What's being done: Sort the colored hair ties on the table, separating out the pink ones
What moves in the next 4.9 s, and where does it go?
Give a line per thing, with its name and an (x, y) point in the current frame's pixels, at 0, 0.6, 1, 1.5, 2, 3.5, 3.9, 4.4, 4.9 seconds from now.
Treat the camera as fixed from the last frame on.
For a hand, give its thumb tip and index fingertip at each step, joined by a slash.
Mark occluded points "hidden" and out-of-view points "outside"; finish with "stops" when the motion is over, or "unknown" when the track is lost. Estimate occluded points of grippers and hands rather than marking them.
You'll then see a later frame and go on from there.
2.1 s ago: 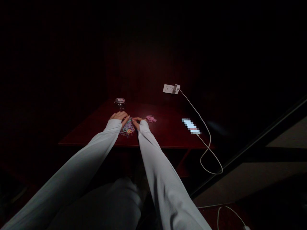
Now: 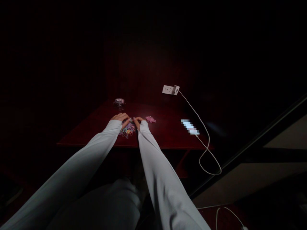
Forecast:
right hand: (131, 116)/(132, 121) (131, 116)/(131, 121) (130, 115)/(131, 121) (132, 116)/(131, 121) (132, 117)/(131, 122) (132, 117)/(131, 124) (132, 117)/(131, 125) (132, 117)/(131, 124) (138, 117)/(136, 123)

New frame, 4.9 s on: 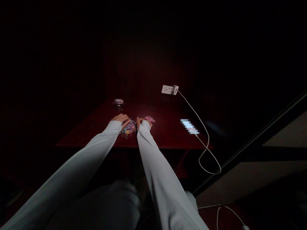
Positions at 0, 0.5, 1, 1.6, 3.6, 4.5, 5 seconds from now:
small pink hair tie: (138, 118) (139, 117) (140, 117) (142, 117) (136, 117) (151, 117) hidden
left hand: (129, 120)/(128, 122) (129, 120)/(128, 122) (128, 120)/(127, 122) (127, 120)/(127, 123) (128, 120)/(128, 122) (125, 115)/(125, 118) (114, 111)/(116, 114)
right hand: (137, 117)/(136, 123) (140, 117)/(137, 124) (141, 118)/(138, 123) (142, 118)/(140, 123) (136, 114)/(134, 121) (151, 115)/(151, 117) (144, 118)/(143, 117)

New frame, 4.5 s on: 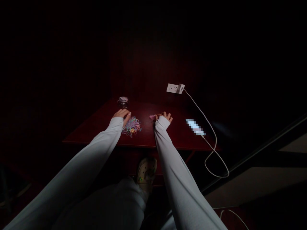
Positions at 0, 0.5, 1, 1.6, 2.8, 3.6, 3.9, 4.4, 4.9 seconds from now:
left hand: (130, 113)/(130, 116) (119, 109)/(121, 113) (129, 117)/(129, 119) (124, 111)/(127, 118) (129, 114)/(130, 118) (127, 112)/(128, 117) (127, 113)/(128, 117) (129, 114)/(129, 118) (130, 114)/(129, 118)
right hand: (156, 114)/(156, 116) (149, 117)/(148, 116) (138, 114)/(134, 118) (129, 122)/(128, 118) (136, 116)/(135, 117) (128, 122)/(129, 122) (129, 121)/(130, 121) (133, 118)/(133, 119) (135, 115)/(133, 119)

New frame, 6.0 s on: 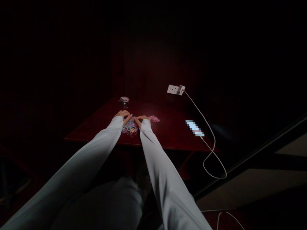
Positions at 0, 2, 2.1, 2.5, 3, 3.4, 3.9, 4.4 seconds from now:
right hand: (134, 118)/(134, 120) (140, 116)/(140, 119) (141, 116)/(140, 120) (141, 115)/(140, 119) (135, 115)/(136, 120) stops

